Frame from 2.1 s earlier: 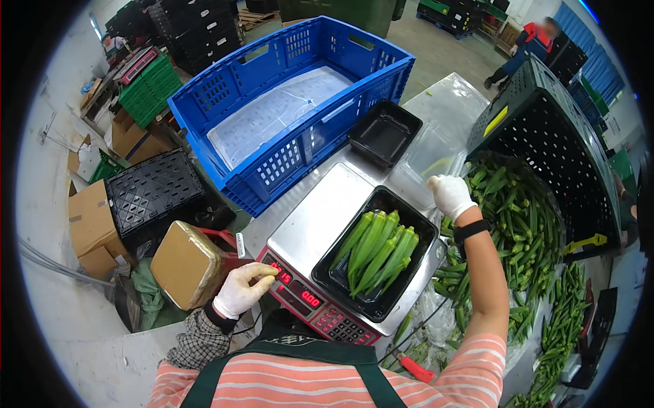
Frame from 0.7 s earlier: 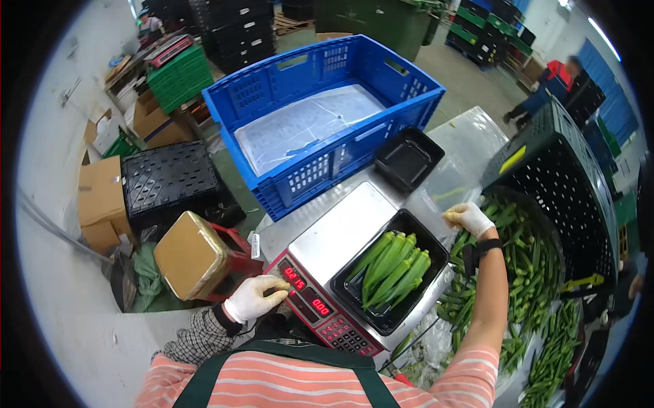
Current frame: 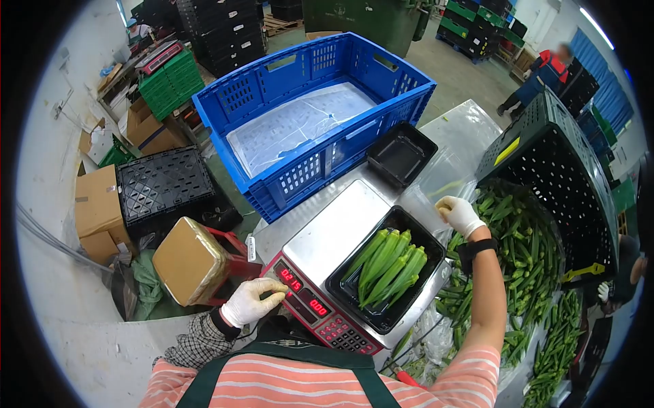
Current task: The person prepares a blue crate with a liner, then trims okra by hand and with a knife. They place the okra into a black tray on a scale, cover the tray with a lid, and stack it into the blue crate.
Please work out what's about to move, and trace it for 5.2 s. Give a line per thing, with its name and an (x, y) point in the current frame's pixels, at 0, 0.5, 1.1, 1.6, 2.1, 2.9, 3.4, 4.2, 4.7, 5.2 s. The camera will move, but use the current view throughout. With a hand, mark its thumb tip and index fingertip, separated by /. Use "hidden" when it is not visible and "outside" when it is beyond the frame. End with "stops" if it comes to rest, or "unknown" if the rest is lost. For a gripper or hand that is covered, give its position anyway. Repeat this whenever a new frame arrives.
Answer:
black tray filled with okra: (386, 268) (386, 268) (386, 268) (386, 268) (386, 268) (385, 274) (387, 268) (380, 271) (374, 278) (367, 275)
clear plastic lid: (443, 184) (447, 184) (437, 196) (511, 173) (401, 267) (379, 283) (383, 274) (379, 273) (373, 278) (365, 275)
left hand: (283, 297)/(286, 290) (287, 308)/(291, 300) (277, 314)/(282, 305) (271, 296)/(278, 280) (329, 266)/(347, 258) (351, 275)/(358, 250) (386, 201)/(379, 208) (390, 201)/(392, 211) (328, 283)/(333, 279) (315, 283)/(321, 281)
right hand: (440, 211)/(439, 209) (435, 206)/(438, 208) (439, 207)/(447, 207) (539, 214)/(541, 205) (459, 276)/(479, 244) (423, 274)/(447, 262) (457, 251)/(456, 241) (443, 241)/(432, 237) (385, 338)/(383, 330) (376, 334)/(373, 334)

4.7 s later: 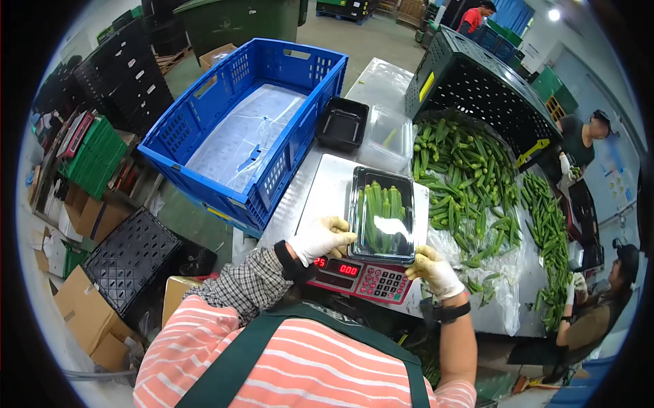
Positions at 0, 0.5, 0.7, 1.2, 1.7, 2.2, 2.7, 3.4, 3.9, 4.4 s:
black tray filled with okra: (383, 214) (377, 214) (377, 213) (350, 163) (182, 106) (240, 167) (238, 172) (238, 172) hidden hidden
clear plastic lid: (383, 213) (377, 213) (378, 212) (351, 161) (177, 105) (240, 165) (238, 171) (238, 171) hidden hidden
black plastic tray: (342, 122) (342, 122) (342, 122) (342, 122) (342, 122) (342, 122) (342, 121) (356, 192) (365, 196) (365, 196)
left hand: (352, 237)/(351, 234) (340, 245)/(343, 242) (338, 237)/(342, 236) (280, 198)/(290, 190) (171, 83)/(175, 85) (233, 149)/(231, 151) (234, 120)/(233, 102) (237, 254)/(242, 226) (446, 285)/(445, 280) (458, 272)/(456, 268)
right hand: (416, 256)/(410, 254) (408, 257)/(406, 258) (405, 259)/(402, 258) (379, 243)/(383, 239) (321, 207)/(322, 184) (390, 199)/(391, 196) (346, 146)/(342, 141) (389, 222)/(383, 219) (462, 192)/(462, 185) (463, 212)/(460, 202)

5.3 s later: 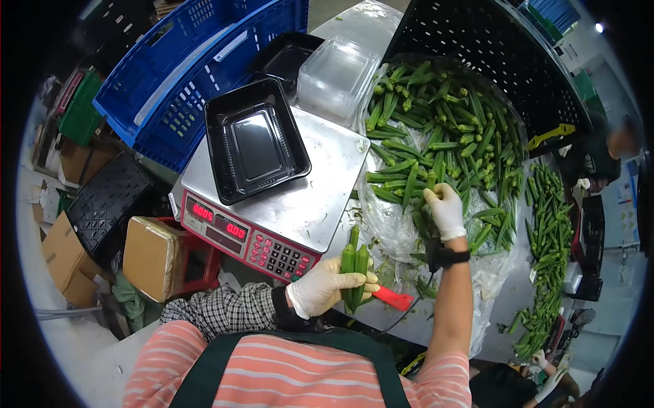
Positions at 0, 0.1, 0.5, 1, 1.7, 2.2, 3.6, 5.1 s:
small bunch of okra: (354, 275) (358, 269) (350, 278) (344, 295) (299, 304) (294, 298) (285, 308) (246, 119)
okra pod: (354, 237) (354, 237) (354, 237) (354, 237) (356, 237) (322, 300) (311, 309) hidden
left hand: (363, 278)/(370, 267) (366, 271)/(374, 254) (360, 276)/(368, 266) (356, 296)/(366, 288) (287, 304)/(324, 293) (271, 297)/(320, 285) (277, 312)/(303, 303) (422, 294)/(427, 283)
right hand: (426, 191)/(432, 195) (416, 222)/(422, 223) (405, 202)/(409, 207) (426, 308)/(421, 311) (353, 250)/(365, 251) (331, 312)/(330, 313) (304, 320)/(304, 306) (456, 278)/(461, 264)

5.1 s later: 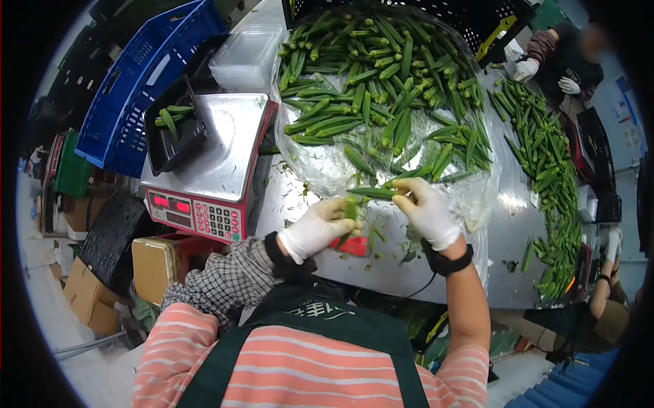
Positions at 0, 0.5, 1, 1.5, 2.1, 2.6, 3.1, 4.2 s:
bunch of okra pods: (350, 209) (357, 189) (285, 223) (279, 226) (289, 225) (239, 245) (235, 223) (229, 245)
okra pod: (268, 150) (268, 150) (268, 150) (268, 150) (268, 150) (272, 144) (283, 217) (220, 243)
clear plastic sheet with okra pile: (383, 102) (383, 102) (383, 102) (395, 102) (400, 115) (390, 107) stops
left hand: (352, 225)/(359, 213) (353, 177)/(369, 175) (294, 224)/(299, 214) (287, 225)/(294, 218) (299, 223)/(305, 223) (244, 245)/(253, 234) (241, 220)/(255, 210) (231, 246)/(248, 231)
right hand: (395, 201)/(398, 184) (421, 197)/(420, 189) (315, 182)/(319, 162) (388, 231)/(390, 232) (441, 248)/(440, 233) (293, 145)/(295, 141) (314, 185)/(322, 201) (310, 231)/(311, 223)

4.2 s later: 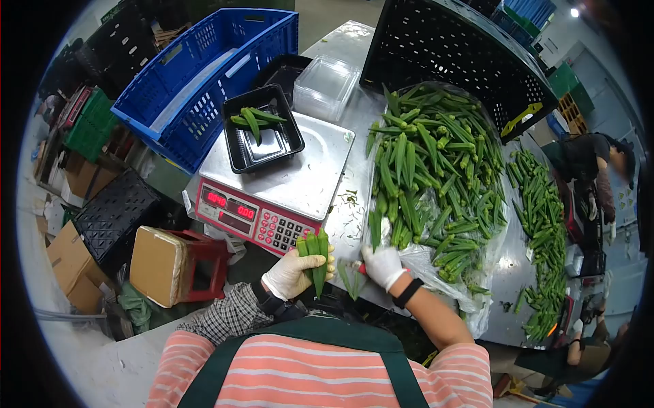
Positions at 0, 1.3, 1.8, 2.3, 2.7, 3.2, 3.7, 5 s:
small bunch of okra: (254, 120) (254, 120) (254, 120) (254, 120) (249, 118) (249, 127) (265, 130) (285, 129)
bunch of okra pods: (314, 258) (315, 237) (308, 239) (245, 210) (200, 183) (226, 147) (236, 118) (255, 135)
curved okra pod: hidden hidden hidden hidden hidden hidden (250, 158) (306, 222)
left hand: (322, 260)/(331, 249) (323, 233)/(331, 216) (306, 227)/(321, 218) (221, 198)/(248, 182) (174, 172)/(195, 154) (205, 129)/(227, 120) (232, 95)/(237, 99) (282, 214)/(297, 201)
right hand: (366, 259)/(367, 251) (404, 166)/(408, 157) (384, 184)/(393, 177) (256, 186)/(234, 153) (246, 131)/(256, 99) (241, 122)/(250, 121) (262, 164)/(271, 161) (335, 216)/(314, 237)

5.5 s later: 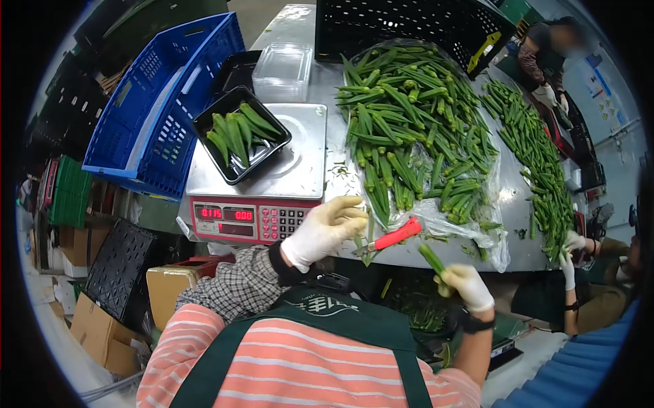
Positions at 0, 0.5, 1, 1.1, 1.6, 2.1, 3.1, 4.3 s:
okra pod: hidden hidden hidden hidden (413, 153) (430, 203) (418, 212) (368, 234)
red-handled knife: (394, 237) (377, 236) (369, 226) stops
left hand: (360, 220)/(362, 202) (336, 238)/(340, 229) (185, 175)/(177, 162) (144, 174)/(145, 162) (322, 243)/(329, 232) (339, 254)/(346, 243) (183, 79)/(164, 62) (364, 263)/(369, 202)
right hand: (443, 274)/(438, 283) (398, 237)/(401, 231) (390, 202)/(397, 201) (414, 170)/(419, 167) (420, 163)/(422, 153) (451, 200)/(443, 202) (431, 196)/(432, 203) (363, 222)/(362, 209)

